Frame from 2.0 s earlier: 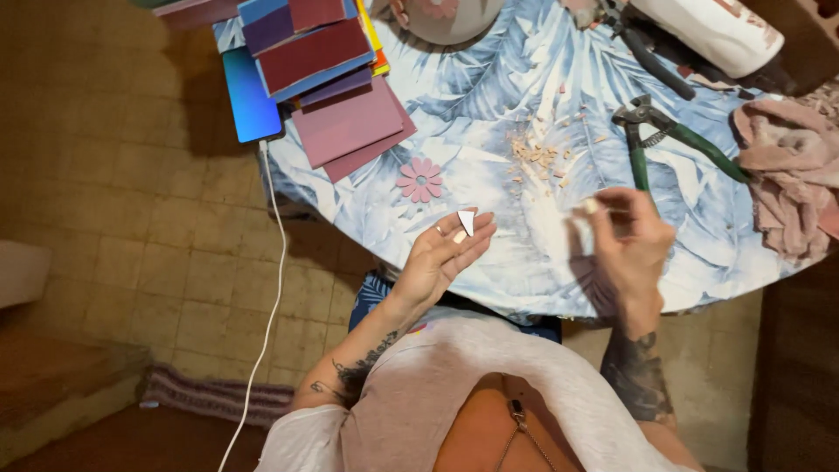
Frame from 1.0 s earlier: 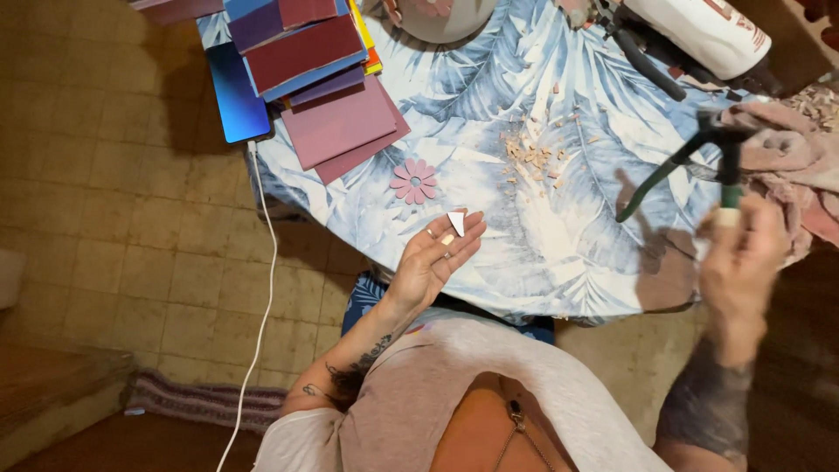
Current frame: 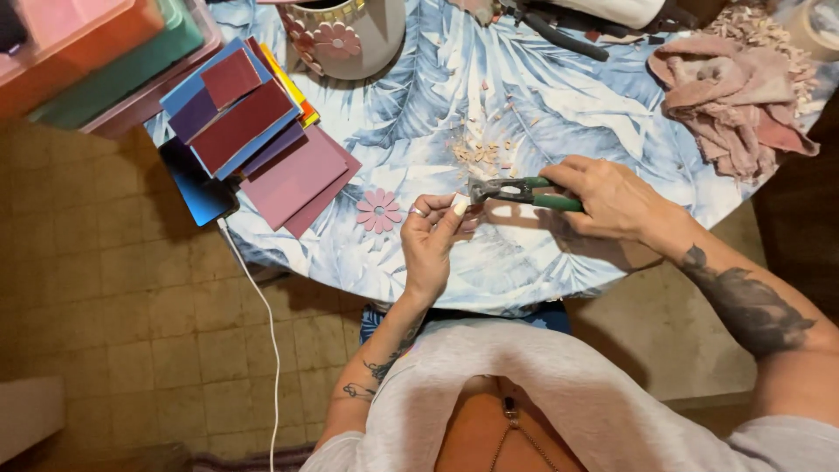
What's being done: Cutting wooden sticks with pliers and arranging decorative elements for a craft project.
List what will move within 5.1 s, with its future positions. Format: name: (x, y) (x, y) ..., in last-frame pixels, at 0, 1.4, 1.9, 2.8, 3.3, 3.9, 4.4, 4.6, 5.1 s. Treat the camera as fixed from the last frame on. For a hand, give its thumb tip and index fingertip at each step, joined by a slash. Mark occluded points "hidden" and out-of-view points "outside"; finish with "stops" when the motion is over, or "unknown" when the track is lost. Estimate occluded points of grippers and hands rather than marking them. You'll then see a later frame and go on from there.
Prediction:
green-handled pliers: (519, 191) (523, 154) (508, 109) (506, 120) (509, 124) (513, 125) stops
small white triangular piece: (464, 201) (468, 162) (459, 97) (457, 107) (461, 114) (466, 118) stops
left hand: (460, 204)/(456, 201) (458, 166)/(460, 160) (451, 100)/(449, 91) (453, 107)/(450, 99) (458, 113)/(457, 108) (463, 116)/(461, 111) (460, 118)/(464, 111) (461, 118)/(466, 108) (461, 122)/(471, 105)
right hand: (562, 210)/(543, 176) (556, 170)/(554, 158) (533, 134)/(529, 107) (535, 148)/(521, 107) (534, 146)/(530, 118) (538, 154)/(528, 113) (538, 144)/(531, 123) (538, 151)/(529, 118) (543, 154)/(529, 113)

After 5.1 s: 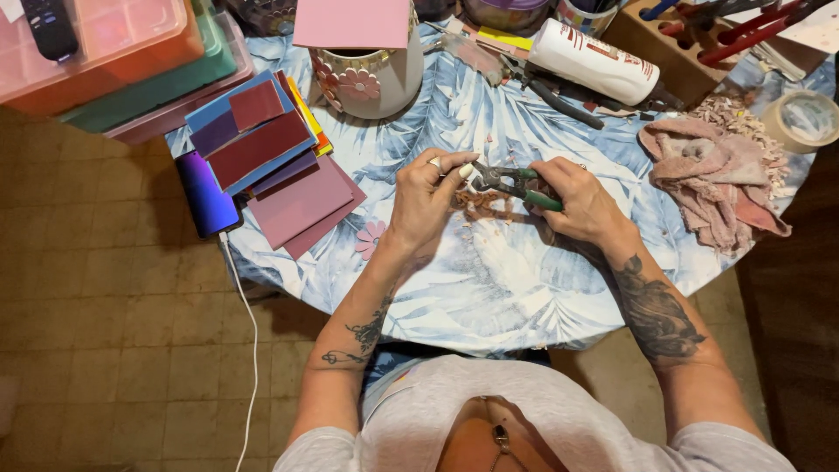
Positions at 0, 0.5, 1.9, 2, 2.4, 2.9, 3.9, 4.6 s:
left hand: (465, 169)/(475, 155) (464, 170)/(475, 157) (468, 171)/(470, 188) (468, 171)/(470, 187) (472, 174)/(472, 193) (470, 183)/(466, 195) (476, 173)/(475, 187) (474, 173)/(476, 187)

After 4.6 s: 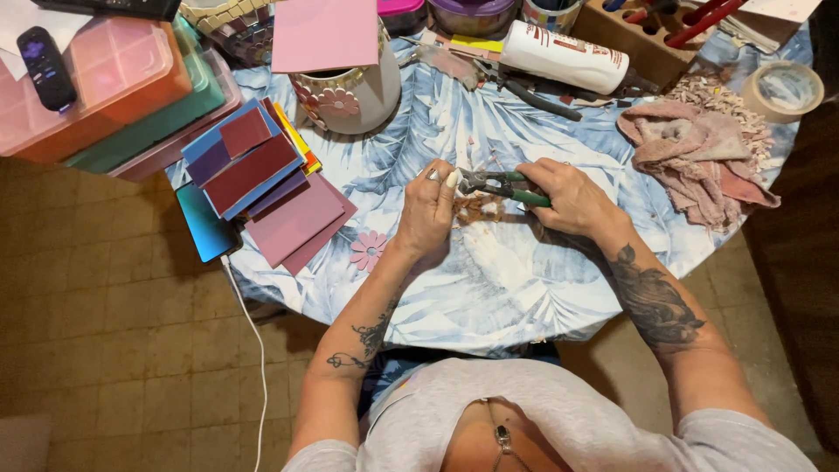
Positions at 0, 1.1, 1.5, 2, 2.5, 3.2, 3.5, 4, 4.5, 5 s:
right hand: (529, 202)/(517, 173) (535, 208)/(517, 174) (534, 204)/(516, 175) (534, 202)/(525, 184) (534, 207)/(516, 174) (528, 204)/(514, 177) (529, 204)/(517, 177) (534, 201)/(526, 188) (536, 208)/(518, 176) (536, 206)/(518, 181)

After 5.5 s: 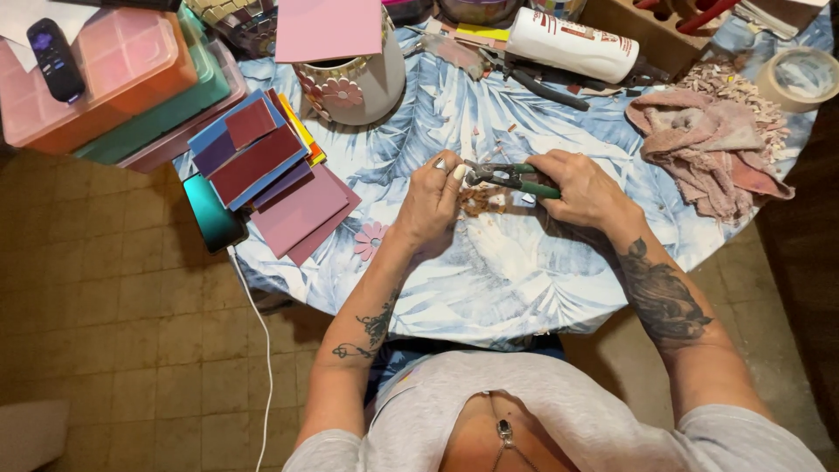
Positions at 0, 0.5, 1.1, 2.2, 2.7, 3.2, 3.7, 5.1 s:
right hand: (542, 193)/(525, 166) (544, 195)/(546, 184) (541, 199)/(525, 166) (539, 194)/(524, 167) (543, 192)/(543, 181) (544, 198)/(526, 169) stops

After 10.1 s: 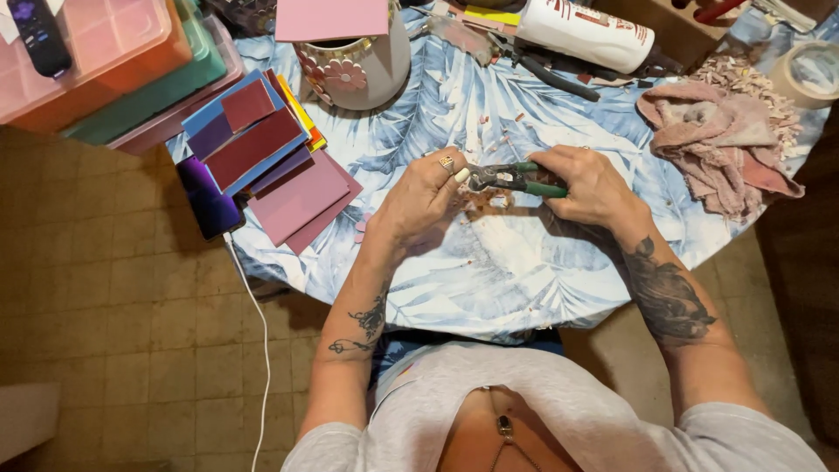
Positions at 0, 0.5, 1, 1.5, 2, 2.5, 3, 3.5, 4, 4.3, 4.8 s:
small white triangular piece: (467, 174) (467, 173) (467, 175) (468, 173) (467, 171) (468, 168) (467, 173) (467, 172) (456, 158) (469, 165) (469, 165)
left hand: (466, 171)/(463, 183) (465, 171)/(463, 181) (463, 170)/(461, 182) (465, 170)/(464, 181) (464, 169)/(463, 182) (463, 163)/(464, 180) (463, 167)/(461, 179) (464, 168)/(461, 181) (448, 153)/(458, 165) (464, 162)/(463, 176) (462, 160)/(465, 179)
right hand: (548, 196)/(530, 161) (545, 194)/(529, 162) (544, 190)/(538, 176) (546, 195)/(530, 165) (545, 189)/(548, 183) (549, 188)/(533, 162) stops

